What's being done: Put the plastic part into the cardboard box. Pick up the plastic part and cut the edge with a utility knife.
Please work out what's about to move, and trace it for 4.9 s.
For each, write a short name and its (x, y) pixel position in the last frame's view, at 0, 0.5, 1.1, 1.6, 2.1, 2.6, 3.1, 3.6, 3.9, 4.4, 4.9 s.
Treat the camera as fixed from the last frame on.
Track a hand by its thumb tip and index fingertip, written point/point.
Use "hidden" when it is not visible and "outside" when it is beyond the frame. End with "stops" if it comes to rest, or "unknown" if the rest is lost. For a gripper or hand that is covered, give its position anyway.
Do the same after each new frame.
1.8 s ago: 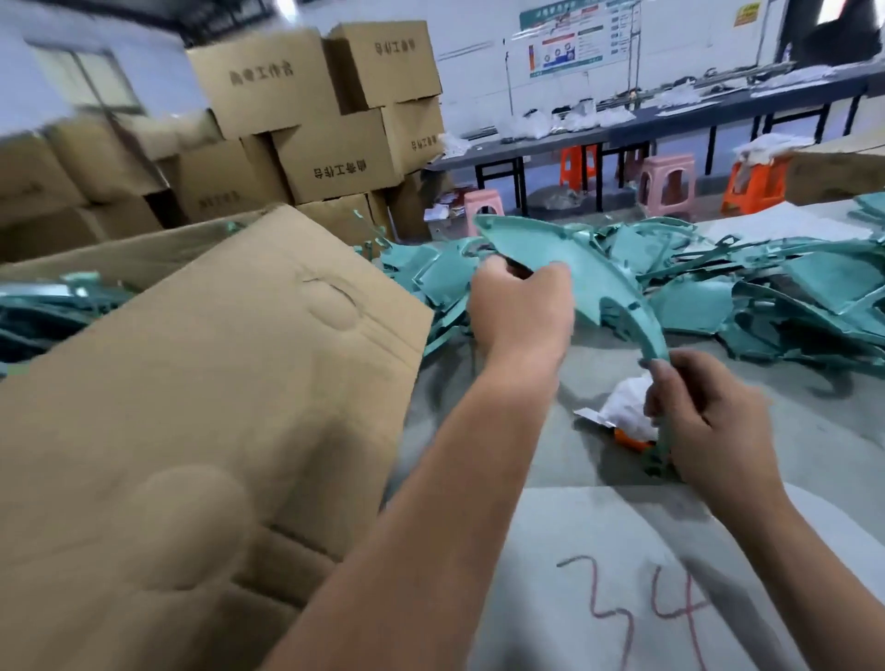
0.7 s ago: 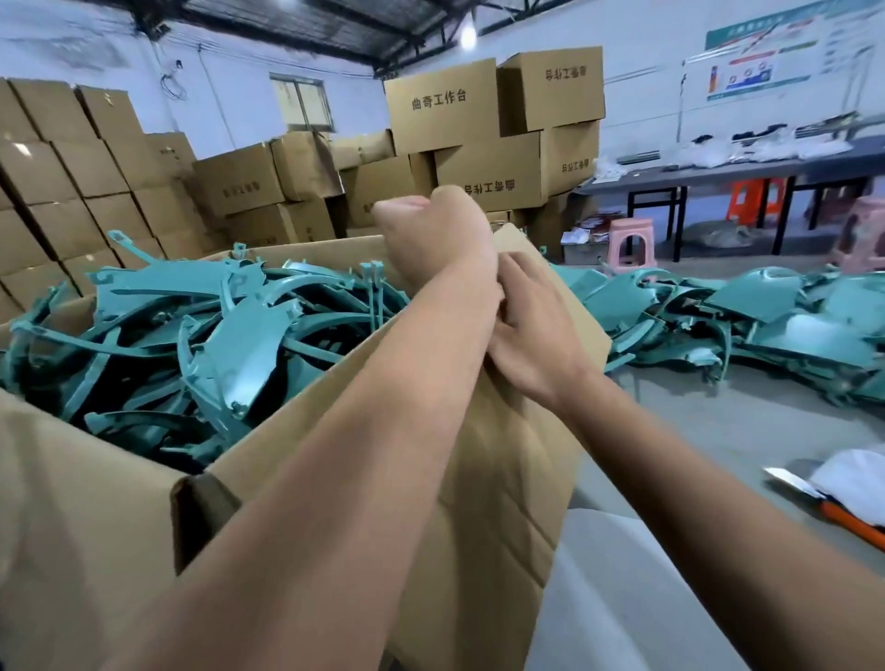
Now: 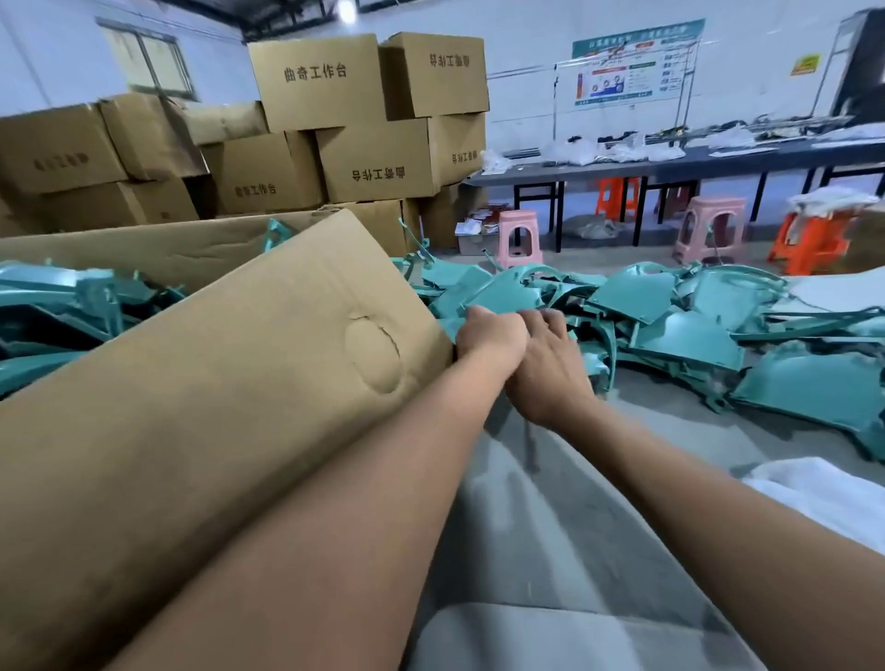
teal curved plastic part: (503, 295) (527, 301) (683, 478) (613, 500) (643, 562) (610, 555) (628, 566) (625, 561) (618, 567) (619, 567) (611, 567)
orange and black utility knife: (859, 655) (859, 655) (859, 655) (803, 562) (811, 563) (772, 613) (793, 632) (851, 608) (821, 604) (797, 636) (807, 610)
left hand: (502, 326)/(486, 319) (503, 330)/(501, 329) (636, 488)/(628, 387) (581, 478)/(566, 454) (583, 470)/(593, 481) (561, 457)/(582, 496) (586, 468)/(589, 499) (578, 466)/(571, 500) (566, 467)/(554, 502) (564, 468)/(544, 509) (558, 466)/(548, 501)
right hand: (504, 363)/(502, 335) (570, 348)/(566, 353) outside (763, 560)/(786, 531) (746, 542)/(796, 531) (707, 573)/(753, 612) (712, 582)/(774, 635) (766, 553)/(808, 613) (745, 559)/(800, 615) (726, 589)/(783, 642) (734, 562)/(785, 619)

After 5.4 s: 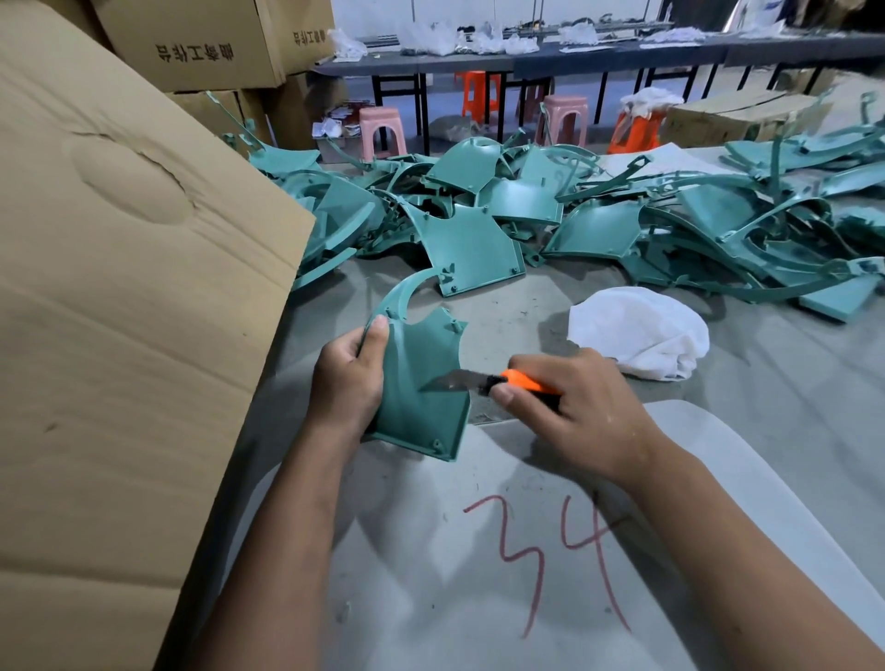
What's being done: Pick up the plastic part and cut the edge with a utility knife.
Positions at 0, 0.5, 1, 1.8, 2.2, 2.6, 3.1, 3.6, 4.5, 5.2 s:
teal curved plastic part: (420, 380) (414, 388) (416, 376) (402, 348) (402, 349) (396, 348) (410, 339) (426, 343) (432, 390) (440, 393)
orange and black utility knife: (517, 383) (525, 354) (551, 336) (504, 376) (508, 375) (520, 363) (515, 351) (500, 378) (522, 347) (523, 356)
left hand: (379, 312)/(384, 357) (383, 314)/(401, 346) (384, 310)/(421, 330) (344, 309)/(371, 339) (336, 312)/(363, 348) (328, 316)/(359, 344) (372, 314)/(392, 343) (388, 315)/(413, 339) (421, 315)/(458, 351) (413, 310)/(457, 354)
right hand: (497, 378)/(535, 411) (498, 352)/(537, 389) (529, 326)/(566, 373) (479, 372)/(520, 398) (483, 374)/(528, 398) (494, 361)/(537, 389) (498, 343)/(532, 387) (482, 363)/(516, 404) (512, 332)/(532, 383) (510, 340)/(533, 391)

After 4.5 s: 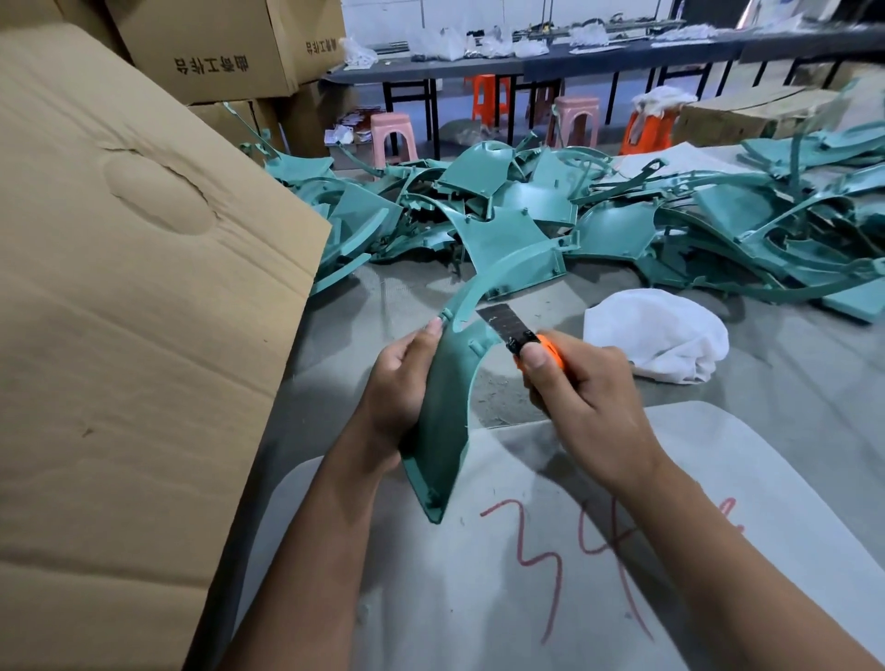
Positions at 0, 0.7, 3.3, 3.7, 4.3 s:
orange and black utility knife: (538, 351) (540, 360) (500, 377) (493, 378) (527, 352)
left hand: (437, 320)/(474, 356) (429, 315)/(472, 358) (417, 314)/(419, 355) (413, 313)/(437, 348) unknown
right hand: (529, 337)/(549, 388) (527, 344)/(550, 396) (477, 368)/(521, 408) (471, 371)/(512, 415) (507, 347)/(547, 379)

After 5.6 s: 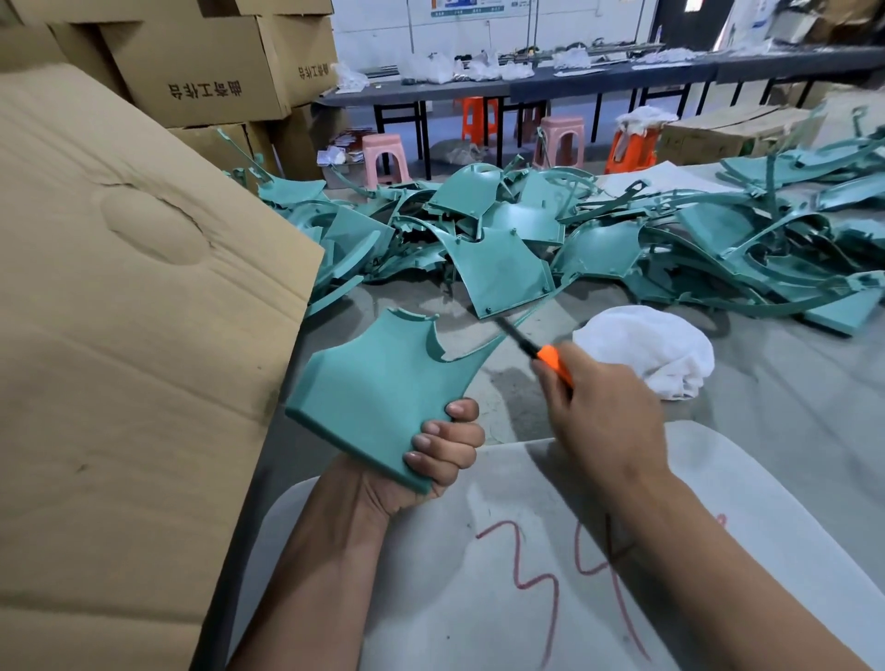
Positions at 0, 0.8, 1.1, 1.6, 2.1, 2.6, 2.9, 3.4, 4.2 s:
teal curved plastic part: hidden (437, 416) (427, 416) (405, 416) hidden hidden hidden (396, 393) (429, 410)
orange and black utility knife: (549, 358) (540, 356) (561, 346) (526, 372) (583, 338) (532, 359) (507, 372) (553, 360) (516, 384)
right hand: (534, 360)/(561, 385) (529, 360)/(548, 386) (555, 346)/(574, 378) (514, 372)/(543, 396) (576, 342)/(594, 369) (523, 359)/(546, 389) (499, 377)/(531, 403) (541, 364)/(568, 398) (495, 384)/(535, 414)

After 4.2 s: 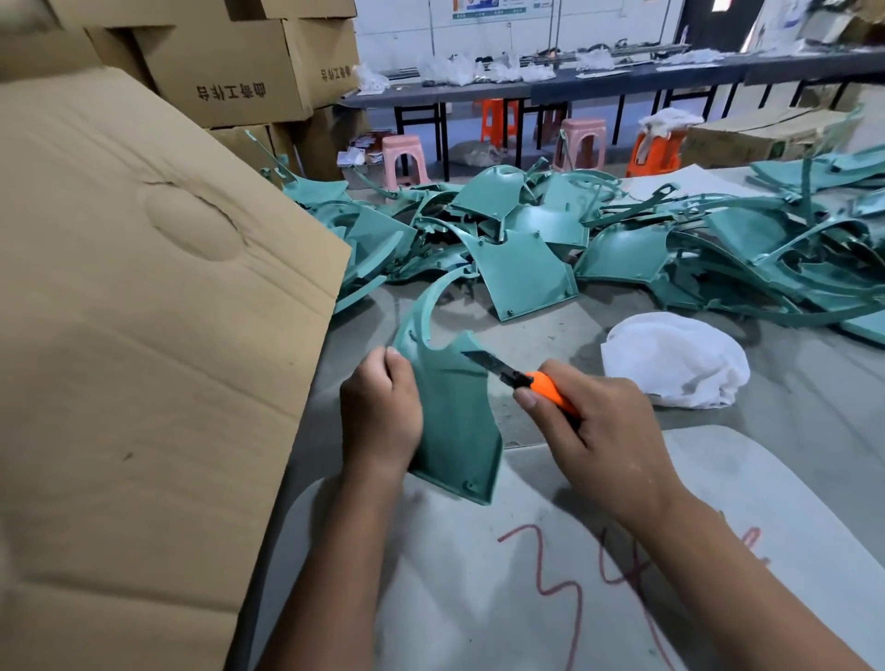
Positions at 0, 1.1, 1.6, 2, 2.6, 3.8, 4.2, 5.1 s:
teal curved plastic part: (451, 412) (408, 397) (412, 382) (416, 381) (407, 361) (458, 329) (450, 333) (464, 341)
orange and black utility knife: (542, 389) (520, 408) (517, 401) (508, 423) (524, 401) (542, 400) (541, 407) (566, 378)
left hand: (384, 352)/(395, 388) (335, 356)/(346, 382) (368, 365)/(381, 380) (383, 370)/(394, 381) (366, 358)/(390, 360) (441, 347)/(405, 316) (436, 350)/(404, 320) (440, 357)/(416, 324)
right hand: (520, 387)/(560, 420) (498, 416)/(528, 426) (497, 402)/(519, 421) (484, 424)/(517, 443) (505, 401)/(520, 424) (530, 404)/(568, 421) (531, 410)/(567, 428) (550, 384)/(582, 409)

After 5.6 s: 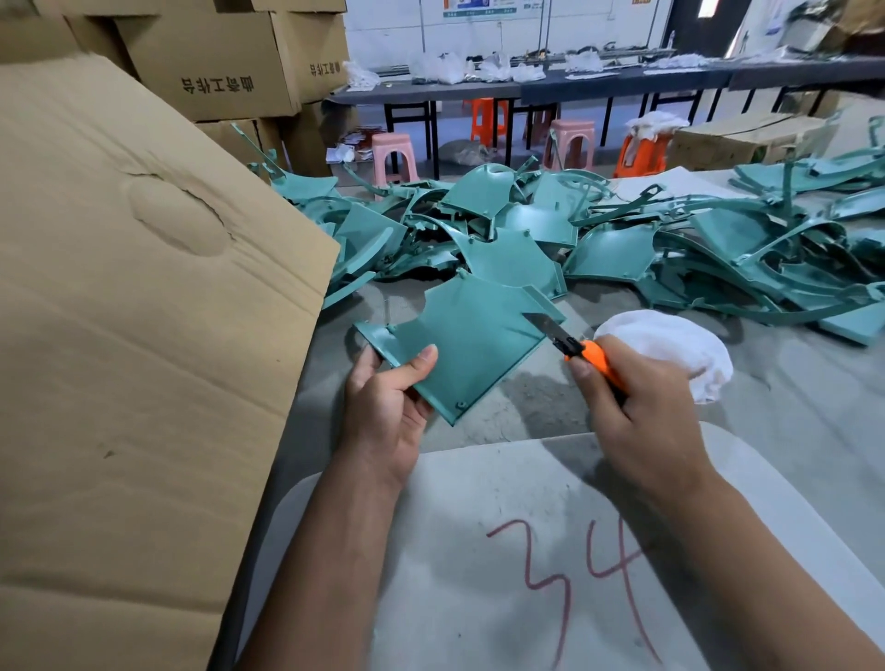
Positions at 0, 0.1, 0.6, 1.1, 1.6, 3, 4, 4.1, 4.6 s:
teal curved plastic part: (466, 338) (465, 340) (505, 388) (491, 328) (521, 339) (497, 359) (504, 303) stops
orange and black utility knife: (592, 357) (608, 345) (599, 375) (609, 336) (525, 377) (580, 343) (620, 329) (570, 363) (599, 348)
left hand: (437, 354)/(419, 322) (432, 355)/(419, 322) (472, 339)/(479, 346) (471, 340)/(477, 336) (480, 374)/(469, 399) (485, 356)/(456, 399) (439, 363)/(475, 314) (434, 366)/(474, 315) (446, 358)/(472, 318)
right hand: (578, 354)/(604, 390) (595, 340)/(617, 381) (543, 386)/(589, 398) (596, 330)/(589, 373) (509, 379)/(540, 410) (572, 341)/(586, 376) (617, 330)/(603, 344) (560, 361)/(562, 391) (593, 341)/(594, 379)

